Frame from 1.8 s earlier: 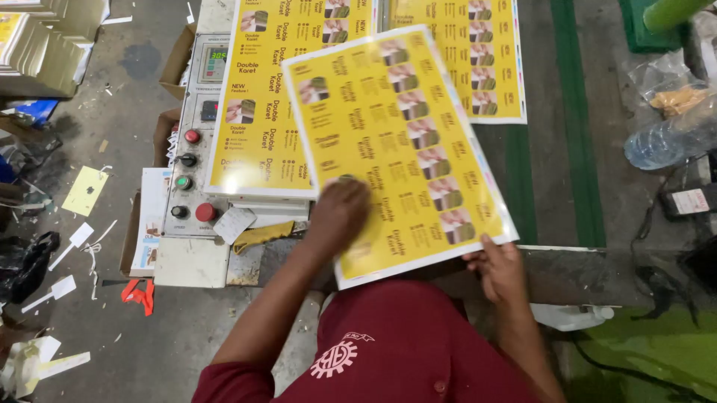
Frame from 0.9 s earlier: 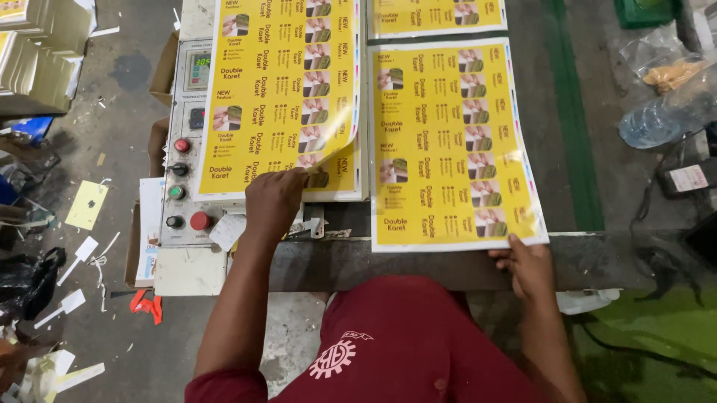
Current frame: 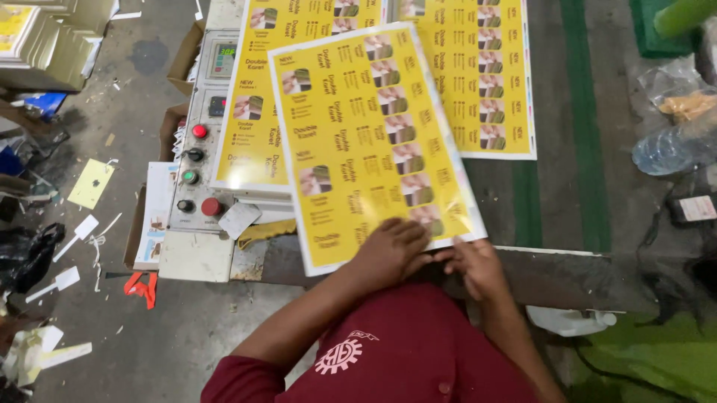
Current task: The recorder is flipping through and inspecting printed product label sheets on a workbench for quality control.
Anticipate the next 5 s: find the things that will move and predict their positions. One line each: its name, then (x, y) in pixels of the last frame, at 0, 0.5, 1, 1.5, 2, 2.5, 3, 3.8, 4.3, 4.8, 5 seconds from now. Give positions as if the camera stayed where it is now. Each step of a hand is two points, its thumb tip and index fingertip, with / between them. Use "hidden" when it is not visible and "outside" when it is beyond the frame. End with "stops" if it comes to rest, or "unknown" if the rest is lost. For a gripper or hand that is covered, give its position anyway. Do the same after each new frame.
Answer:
yellow printed label sheet: (367, 146) (467, 152) (478, 168) (467, 119) (472, 38) (472, 38) (472, 38) (472, 38) hidden hidden hidden
yellow printed label sheet: (269, 90) (269, 90) (322, 86) (321, 102) (381, 148) (467, 158) (492, 169) (470, 30) stops
yellow printed label sheet: hidden hidden hidden hidden (305, 87) (305, 87) (327, 95) (322, 107) (381, 149) (473, 162) (484, 170)
yellow printed label sheet: hidden hidden hidden hidden hidden hidden hidden hidden (303, 84) (303, 84) (319, 90)
left hand: (430, 256)/(427, 239) (356, 209)/(336, 175) (323, 170)/(322, 169) (339, 197)/(339, 195) (439, 254)/(437, 248) (362, 209)/(342, 174) (343, 202)/(337, 175) (350, 206)/(346, 201) (423, 245)/(424, 236) (359, 213)/(344, 179) (346, 198)/(345, 183)
right hand: (458, 239)/(451, 235) (554, 265)/(553, 255) (550, 278)/(549, 271) (530, 227)/(534, 219) (442, 247)/(438, 240) (547, 258)/(545, 254) (548, 281)/(545, 275) (511, 231)/(515, 221) (465, 240)/(459, 236) (548, 264)/(545, 262) (558, 276)/(555, 273)

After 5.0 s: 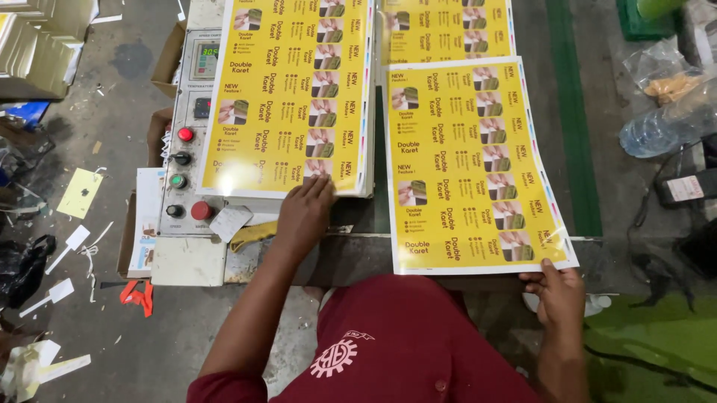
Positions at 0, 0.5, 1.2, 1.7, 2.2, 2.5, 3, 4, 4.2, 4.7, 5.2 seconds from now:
yellow printed label sheet: (470, 162) (454, 143) (457, 28) (457, 28) (457, 28) (457, 28) (457, 28) hidden hidden hidden hidden
yellow printed label sheet: (289, 92) (303, 105) (365, 159) (439, 155) (487, 159) (477, 144) (444, 28) stops
yellow printed label sheet: hidden hidden (272, 84) (272, 84) (301, 86) (309, 89) (301, 103) (469, 160) (474, 167) (462, 152) (448, 103)
yellow printed label sheet: hidden hidden hidden hidden hidden hidden (215, 87) (215, 87) (290, 99) (302, 102) (300, 118)
left hand: (334, 197)/(333, 182) (335, 190)/(332, 190) (424, 244)/(422, 239) (345, 188)/(336, 167) (315, 187)/(312, 180) (319, 171)/(315, 171) (330, 202)/(332, 197) (346, 208)/(323, 172) (329, 194)/(323, 172) (327, 181)/(323, 181) (342, 210)/(341, 204)
right hand: (549, 262)/(546, 260) (516, 239)/(514, 237) (430, 249)/(426, 237) (517, 240)/(514, 237) (544, 264)/(541, 263) (520, 260)/(517, 260) (515, 222)/(521, 214) (550, 255)/(551, 245) (549, 264)/(549, 258) (518, 249)/(516, 247) (507, 210)/(512, 202)

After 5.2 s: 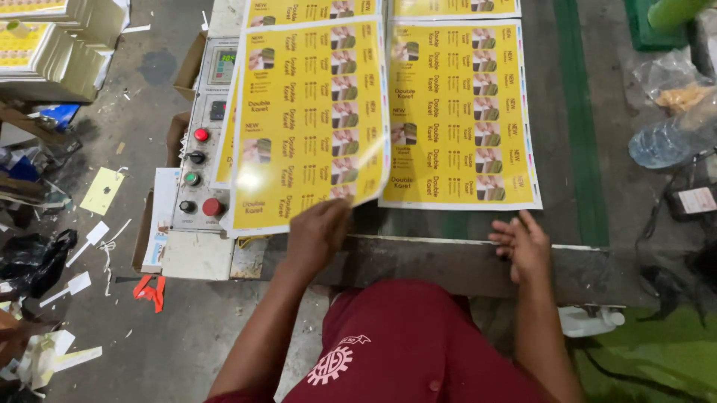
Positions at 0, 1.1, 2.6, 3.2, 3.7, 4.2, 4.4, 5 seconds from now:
yellow printed label sheet: (311, 123) (473, 168) (453, 37) (453, 37) (453, 37) (453, 37) hidden hidden
yellow printed label sheet: (230, 112) (230, 112) (380, 154) (469, 162) (475, 168) (456, 131) (459, 106) (447, 51)
yellow printed label sheet: hidden hidden (285, 102) (285, 102) (305, 103) (313, 122) (314, 126) (356, 153)
left hand: (350, 214)/(349, 208) (339, 206)/(328, 180) (434, 260)/(436, 246) (352, 205)/(335, 176) (321, 177)/(320, 172) (359, 205)/(356, 207) (360, 207)/(358, 209) (434, 256)/(432, 247)
right hand: (517, 221)/(522, 213) (553, 268)/(552, 266) (460, 240)/(458, 233) (549, 263)/(548, 261) (550, 274)/(548, 269) (522, 229)/(519, 225) (518, 193)/(514, 191) (448, 242)/(444, 235)

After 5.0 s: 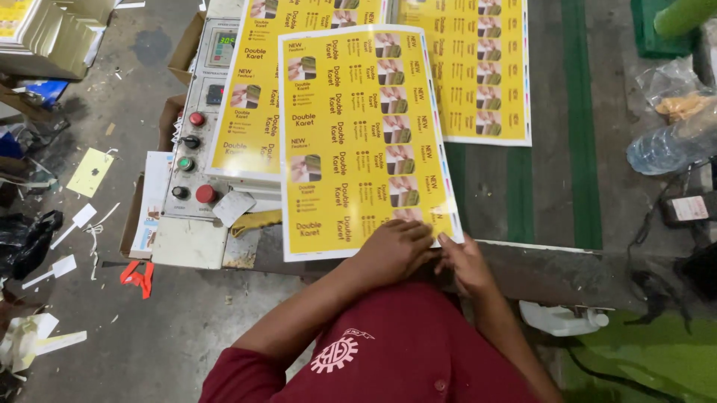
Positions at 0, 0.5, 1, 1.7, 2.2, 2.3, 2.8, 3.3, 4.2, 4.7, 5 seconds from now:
yellow printed label sheet: (364, 140) (437, 150) (473, 160) (461, 91) (479, 52) (479, 52) (479, 52) (479, 52) hidden hidden hidden
yellow printed label sheet: (263, 81) (263, 81) (263, 81) (310, 83) (351, 141) (361, 144) (437, 142) (490, 150) (466, 46) stops
yellow printed label sheet: hidden hidden hidden hidden (251, 84) (251, 84) (251, 84) (302, 91) (302, 102) (402, 148) (477, 161)
left hand: (432, 251)/(431, 242) (349, 182)/(341, 160) (348, 199)/(335, 165) (329, 188)/(333, 181) (421, 238)/(417, 232) (435, 253)/(430, 239) (350, 187)/(348, 166) (343, 197)/(333, 171) (346, 192)/(347, 187) (396, 220)/(396, 215) (359, 209)/(335, 165)
right hand: (445, 238)/(440, 231) (535, 246)/(532, 246) (552, 268)/(550, 267) (523, 183)/(520, 181) (436, 240)/(425, 238) (440, 240)/(434, 235) (524, 238)/(522, 235) (554, 272)/(551, 265) (475, 217)/(472, 206) (489, 240)/(487, 235) (542, 262)/(541, 258)

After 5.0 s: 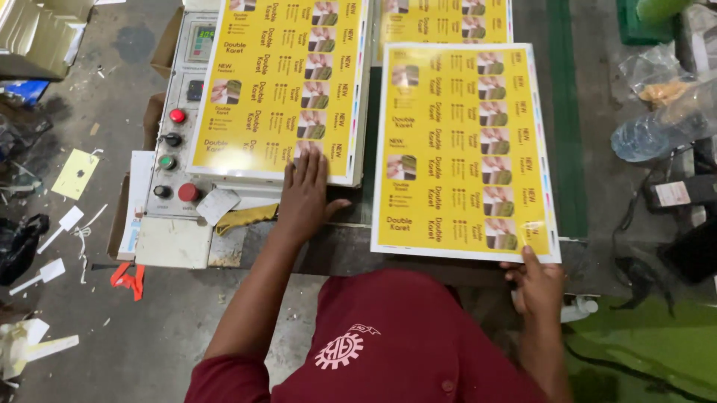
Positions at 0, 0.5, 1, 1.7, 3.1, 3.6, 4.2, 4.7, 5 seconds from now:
yellow printed label sheet: (463, 148) (446, 126) outside outside outside hidden hidden hidden hidden
yellow printed label sheet: (280, 81) (286, 77) (330, 94) (437, 139) (464, 13) stops
yellow printed label sheet: hidden hidden (255, 63) (255, 63) (309, 146) (446, 146) (476, 184) (446, 151) outside
yellow printed label sheet: hidden hidden hidden hidden (225, 76) (225, 76) (284, 78) (281, 79) (272, 82)
left hand: (347, 201)/(322, 158) (319, 178)/(319, 177) (355, 207)/(357, 205) (341, 184)/(315, 152) (376, 223)/(380, 211) (355, 187)/(348, 192) (304, 179)/(306, 169) (307, 179)/(305, 185) (302, 175)/(304, 171)
right hand: (529, 249)/(527, 244) (500, 221)/(498, 218) (486, 221)/(483, 212) (518, 236)/(513, 231) (461, 231)/(458, 219) (496, 237)/(494, 233) (517, 271)/(510, 268) (491, 231)/(489, 228) (494, 220)/(491, 213)

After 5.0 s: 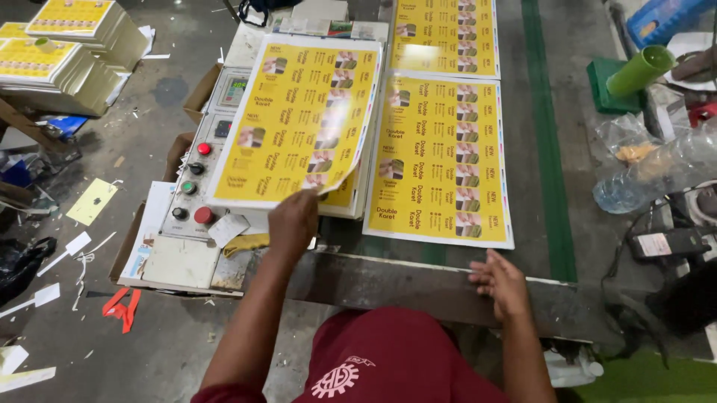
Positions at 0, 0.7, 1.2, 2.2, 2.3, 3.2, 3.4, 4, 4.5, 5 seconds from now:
yellow printed label sheet: (300, 118) (365, 174) (421, 204) outside outside outside outside outside outside hidden
yellow printed label sheet: hidden (277, 108) (281, 106) (297, 121) (316, 130) (478, 171) (482, 168) (464, 138) (464, 60) (464, 60)
yellow printed label sheet: hidden hidden hidden (247, 83) (247, 83) (247, 83) (320, 96) (322, 112) (359, 137) (412, 124)
left hand: (316, 201)/(318, 198) (355, 224)/(358, 224) (305, 208)/(300, 184) (323, 222)/(328, 213) (354, 235)/(359, 226) (336, 213)/(323, 185) (316, 185)/(319, 180) (343, 201)/(343, 196) (392, 234)/(395, 226) (380, 227)/(382, 208)
right hand: (493, 259)/(490, 253) (469, 275)/(467, 269) (526, 320)/(526, 312) (479, 252)/(481, 243) (448, 258)/(448, 249) (503, 293)/(500, 288) (505, 297)/(503, 291) (483, 259)/(482, 256) (438, 260)/(437, 246) (449, 239)/(440, 235)

